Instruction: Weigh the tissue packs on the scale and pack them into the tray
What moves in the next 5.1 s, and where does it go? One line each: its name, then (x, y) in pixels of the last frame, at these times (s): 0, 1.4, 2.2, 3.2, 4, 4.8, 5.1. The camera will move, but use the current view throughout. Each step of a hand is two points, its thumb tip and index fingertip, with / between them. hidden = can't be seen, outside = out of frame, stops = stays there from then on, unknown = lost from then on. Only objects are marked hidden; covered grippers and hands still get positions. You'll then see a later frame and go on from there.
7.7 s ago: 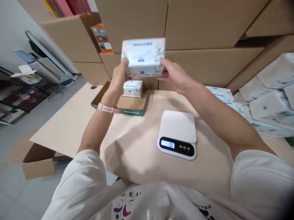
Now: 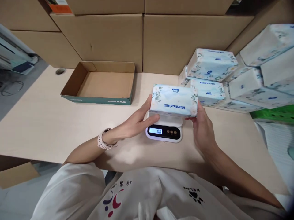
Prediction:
Manhua floral tissue pack: (174, 101) (171, 102) (171, 102) (171, 102) (168, 102) (214, 82) (214, 83)
left hand: (160, 118)/(160, 89) (138, 109)/(138, 105) (138, 110)/(139, 107) (139, 110)/(139, 107) (153, 111)/(152, 98) (198, 93)/(191, 75) (189, 89)/(190, 84)

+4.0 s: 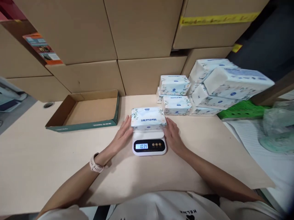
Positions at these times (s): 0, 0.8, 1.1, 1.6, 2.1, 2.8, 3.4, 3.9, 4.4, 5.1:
Manhua floral tissue pack: (148, 118) (178, 97) (178, 98) (181, 96) stops
Manhua tissue pack with barcode showing: (237, 83) (237, 83) (237, 83) (237, 83) (245, 84) (151, 121) stops
left hand: (134, 128)/(134, 116) (168, 107)/(162, 95) (162, 106)/(162, 101) (163, 101)/(164, 95) unknown
right hand: (162, 129)/(161, 118) (184, 112)/(195, 101) (184, 112)/(184, 106) (192, 108)/(194, 100) (287, 80)/(256, 77) (164, 133)/(168, 121) (168, 131)/(168, 121) (178, 122)/(171, 120) (178, 122)/(173, 127) (178, 122)/(171, 130)

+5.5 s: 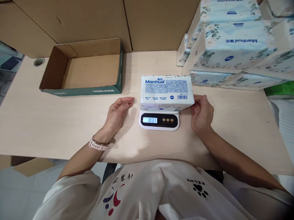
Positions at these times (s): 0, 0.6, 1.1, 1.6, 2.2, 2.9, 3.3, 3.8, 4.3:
Manhua tissue pack with barcode showing: (166, 93) (166, 93) (166, 93) (164, 93) (82, 57) (60, 62) (75, 62) (76, 55) (73, 54)
left hand: (130, 103)/(131, 99) (132, 104)/(134, 99) (134, 108)/(136, 101) (140, 110)/(142, 95) (64, 56)/(66, 57) (97, 69)/(96, 73) (76, 71)/(73, 52) (76, 61)/(67, 46) (184, 43)/(178, 40)
right hand: (205, 94)/(189, 104) (207, 95)/(189, 102) (207, 98)/(188, 103) (195, 99)/(184, 97) (99, 66)/(102, 60) (105, 79)/(117, 86) (109, 79)/(120, 85) (107, 79)/(113, 81) (255, 71)/(280, 47)

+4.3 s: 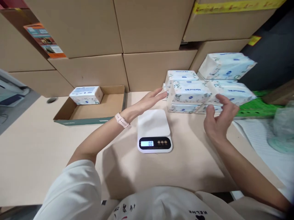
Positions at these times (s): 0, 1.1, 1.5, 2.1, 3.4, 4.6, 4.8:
Manhua floral tissue pack: (190, 92) (158, 115) (159, 117) stops
left hand: (165, 94)/(162, 89) (147, 132)/(145, 112) (135, 129)/(132, 115) (133, 130)/(132, 121) (131, 128)/(133, 124) (133, 129)/(134, 126) (134, 130)/(134, 126)
right hand: (209, 105)/(215, 94) (172, 134)/(174, 117) (183, 130)/(181, 118) (183, 129)/(178, 123) stops

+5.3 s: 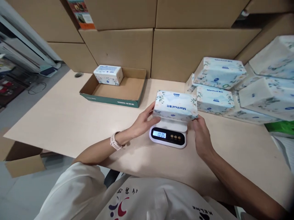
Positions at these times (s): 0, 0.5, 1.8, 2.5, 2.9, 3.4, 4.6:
Manhua floral tissue pack: (176, 105) (128, 70) (130, 76) stops
Manhua floral tissue pack: (215, 100) (215, 100) (215, 100) (213, 92) (177, 108) stops
left hand: (162, 118)/(164, 102) (119, 69)/(119, 72) unknown
right hand: (193, 118)/(189, 112) (136, 78)/(139, 74) (226, 113)/(235, 105) (224, 119)/(235, 98) (192, 125)/(195, 107) (212, 118)/(202, 114) (208, 120)/(198, 117)

